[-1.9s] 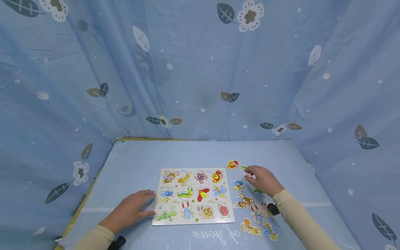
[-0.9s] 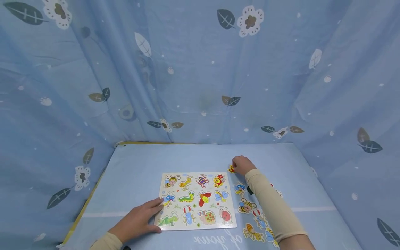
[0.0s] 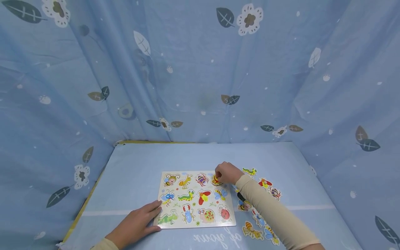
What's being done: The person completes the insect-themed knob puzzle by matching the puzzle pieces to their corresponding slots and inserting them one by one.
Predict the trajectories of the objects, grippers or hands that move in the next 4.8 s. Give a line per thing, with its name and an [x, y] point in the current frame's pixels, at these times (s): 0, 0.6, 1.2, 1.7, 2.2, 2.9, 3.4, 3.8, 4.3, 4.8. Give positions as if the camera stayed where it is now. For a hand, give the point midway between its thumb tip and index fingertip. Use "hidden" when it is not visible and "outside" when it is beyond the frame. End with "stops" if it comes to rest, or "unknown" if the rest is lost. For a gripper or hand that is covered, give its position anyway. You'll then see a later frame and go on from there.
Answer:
green caterpillar puzzle piece: [249, 172] [249, 172] [249, 172] [249, 172] [246, 170] [233, 168] [190, 188] [181, 197] [182, 198] [184, 198]
right hand: [216, 180] [215, 179] [216, 180] [222, 176] [247, 174] [233, 170] [192, 188] [183, 198] [184, 200] [188, 195]

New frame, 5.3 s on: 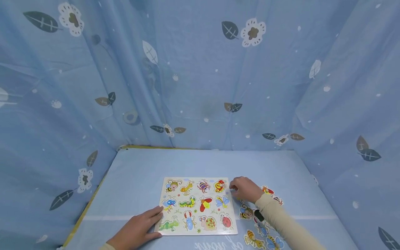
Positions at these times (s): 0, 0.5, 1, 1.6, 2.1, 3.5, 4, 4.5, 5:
blue mosquito puzzle piece: [241, 195] [241, 196] [234, 192] [181, 197] [168, 204] stops
right hand: [228, 193] [237, 197] [232, 193] [180, 198] [167, 205] [186, 198] [231, 187] [248, 187] [249, 189]

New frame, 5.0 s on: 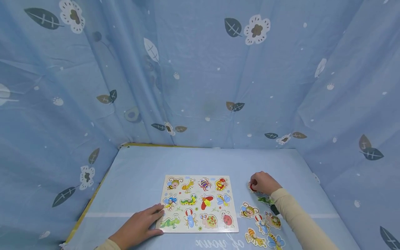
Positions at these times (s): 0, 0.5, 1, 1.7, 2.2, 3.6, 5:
red ladybug puzzle piece: [252, 186] [241, 193] [227, 217] stops
right hand: [250, 188] [238, 195] [225, 212] [224, 221] [223, 220] [252, 193] [261, 191]

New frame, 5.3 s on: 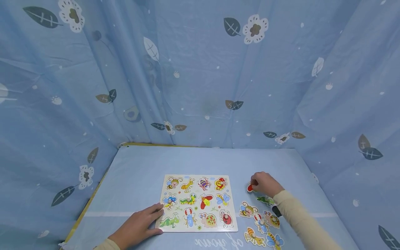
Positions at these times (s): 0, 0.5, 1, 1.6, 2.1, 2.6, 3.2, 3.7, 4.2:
red-winged firefly puzzle piece: [252, 187] [222, 195] [204, 202] [204, 203] [205, 202] stops
green grasshopper puzzle piece: [264, 200] [264, 200] [264, 200] [264, 200] [264, 200] [263, 199] [262, 198] [262, 199] [245, 196]
right hand: [250, 188] [220, 194] [204, 200] [203, 203] [206, 201] [231, 196] [258, 201] [263, 203] [246, 198]

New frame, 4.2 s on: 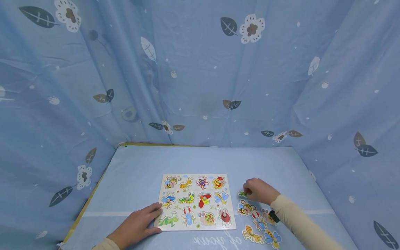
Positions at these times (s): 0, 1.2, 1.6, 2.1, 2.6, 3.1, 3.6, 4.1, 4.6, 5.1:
green grasshopper puzzle piece: [243, 194] [167, 220] [164, 222] [163, 222] [165, 222] stops
striped bee puzzle piece: [246, 208] [246, 208] [246, 208] [246, 208] [246, 208] [246, 208] [246, 208] [244, 209] [243, 210] [235, 202]
right hand: [244, 196] [171, 217] [165, 223] [164, 224] [166, 221] [194, 205] [231, 204] [241, 210] [241, 210] [233, 202]

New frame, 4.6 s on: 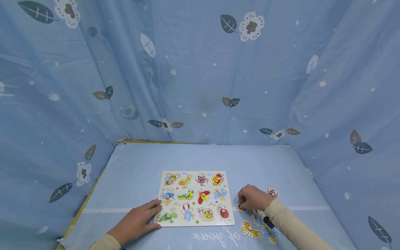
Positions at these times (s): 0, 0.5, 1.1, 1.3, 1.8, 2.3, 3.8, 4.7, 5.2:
striped bee puzzle piece: [242, 206] [234, 199] [197, 183] [182, 180] [167, 182] [166, 182] [171, 179] stops
right hand: [239, 206] [232, 199] [195, 183] [181, 181] [167, 181] [166, 181] [232, 177] [270, 192] [266, 188]

